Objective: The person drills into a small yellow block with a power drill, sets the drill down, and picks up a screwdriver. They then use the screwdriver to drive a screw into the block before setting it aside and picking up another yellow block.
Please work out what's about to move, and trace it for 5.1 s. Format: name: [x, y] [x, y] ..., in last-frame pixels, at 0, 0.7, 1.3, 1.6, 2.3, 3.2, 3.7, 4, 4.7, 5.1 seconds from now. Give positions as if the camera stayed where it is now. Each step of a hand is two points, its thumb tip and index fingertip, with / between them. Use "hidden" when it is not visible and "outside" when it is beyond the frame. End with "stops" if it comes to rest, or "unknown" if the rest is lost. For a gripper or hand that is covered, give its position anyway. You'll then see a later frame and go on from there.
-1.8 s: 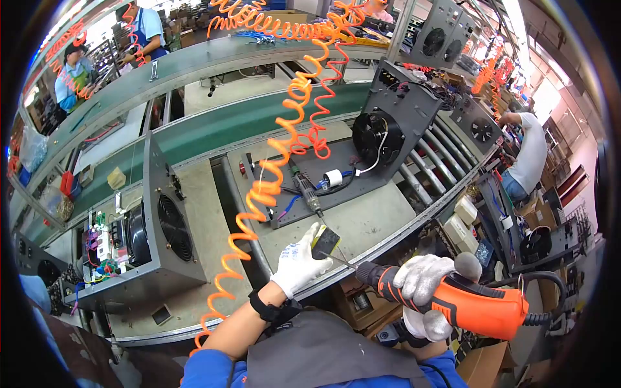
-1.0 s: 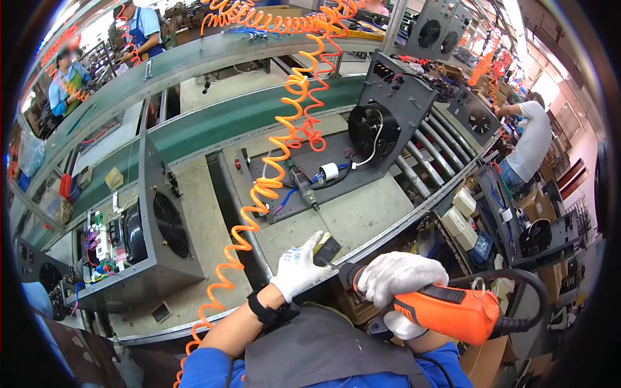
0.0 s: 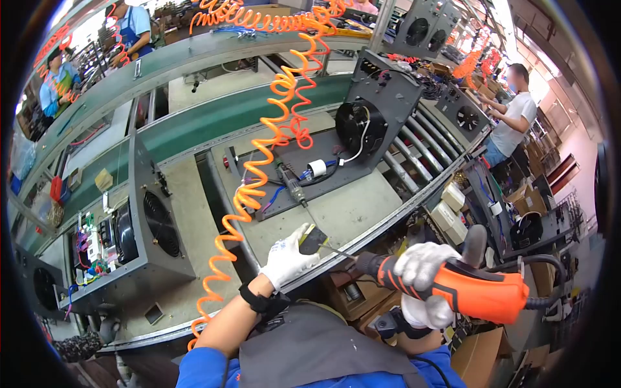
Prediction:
orange and black electric screwdriver: [441, 283] [416, 274] [467, 272] hidden hidden [357, 216] stops
small yellow and black block: [312, 241] [327, 252] hidden hidden hidden [327, 235] [353, 228] [389, 230] [389, 240] [387, 240]
left hand: [313, 257]/[302, 224] [338, 274]/[329, 239] [305, 259]/[297, 240] unknown
right hand: [452, 308]/[472, 221] [362, 292]/[365, 272] [422, 276]/[443, 250] unknown

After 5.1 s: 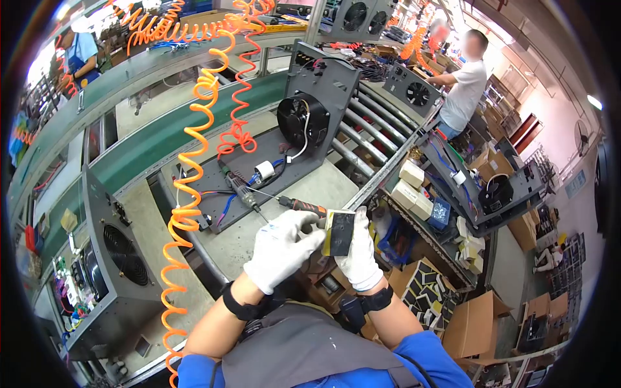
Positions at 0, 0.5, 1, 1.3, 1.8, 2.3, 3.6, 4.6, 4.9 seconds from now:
small yellow and black block: [339, 233] [315, 236] [353, 239] [341, 247] [330, 268] [333, 254] [323, 263] [311, 248] [299, 252]
left hand: [318, 233]/[314, 220] [308, 236]/[304, 234] [296, 220]/[293, 209] [326, 248]/[327, 233] [264, 216]/[259, 215] [319, 257]/[318, 244] [289, 233]/[285, 234] [272, 245]/[277, 228] [274, 254]/[282, 240]
right hand: [366, 210]/[328, 212] [315, 227]/[307, 224] [372, 218]/[340, 224] [362, 229]/[333, 230] [335, 239]/[322, 248] [339, 238]/[328, 241] [322, 250]/[311, 255] [300, 259]/[293, 230] [292, 258]/[283, 232]

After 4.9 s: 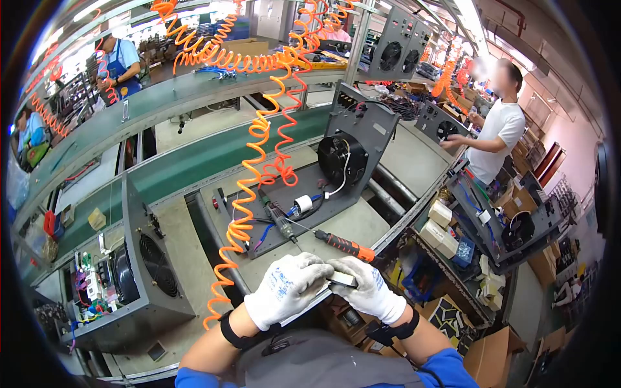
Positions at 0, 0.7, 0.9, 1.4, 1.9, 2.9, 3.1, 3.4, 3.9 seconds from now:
small yellow and black block: [342, 281] [326, 291] [324, 290] [365, 270] [368, 281] [319, 269] [307, 268] [318, 269] [320, 266]
left hand: [319, 282]/[330, 270] [310, 300]/[306, 290] [305, 297]/[304, 290] [292, 279]/[295, 273] [309, 250]/[308, 253] [313, 274]/[323, 265] [297, 271]/[307, 260] [310, 269]/[312, 260] [310, 271]/[310, 257]
right hand: [333, 287]/[328, 263] [318, 304]/[311, 281] [316, 305]/[310, 287] [381, 252]/[361, 255] [384, 263]/[364, 272] [333, 260]/[330, 252] [320, 262]/[318, 246] [335, 246]/[331, 246] [324, 268]/[326, 248]

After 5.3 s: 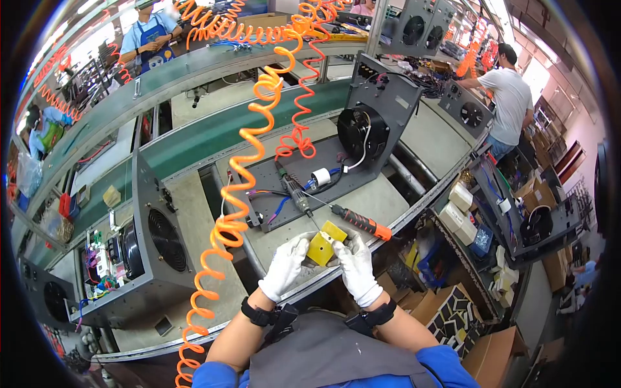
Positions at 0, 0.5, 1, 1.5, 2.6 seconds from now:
orange and black electric screwdriver: [362, 222] [362, 222] [358, 219] [370, 273] [394, 324]
small yellow and black block: [326, 243] [346, 246] [281, 261] [267, 243] [354, 233]
left hand: [310, 242]/[315, 237] [344, 265]/[333, 234] [271, 266]/[286, 263] [250, 241]/[270, 240] [341, 227]/[353, 231]
right hand: [333, 243]/[339, 228] [352, 250]/[360, 233] [360, 234]/[371, 210] [372, 290]/[370, 281] [393, 347]/[392, 327]

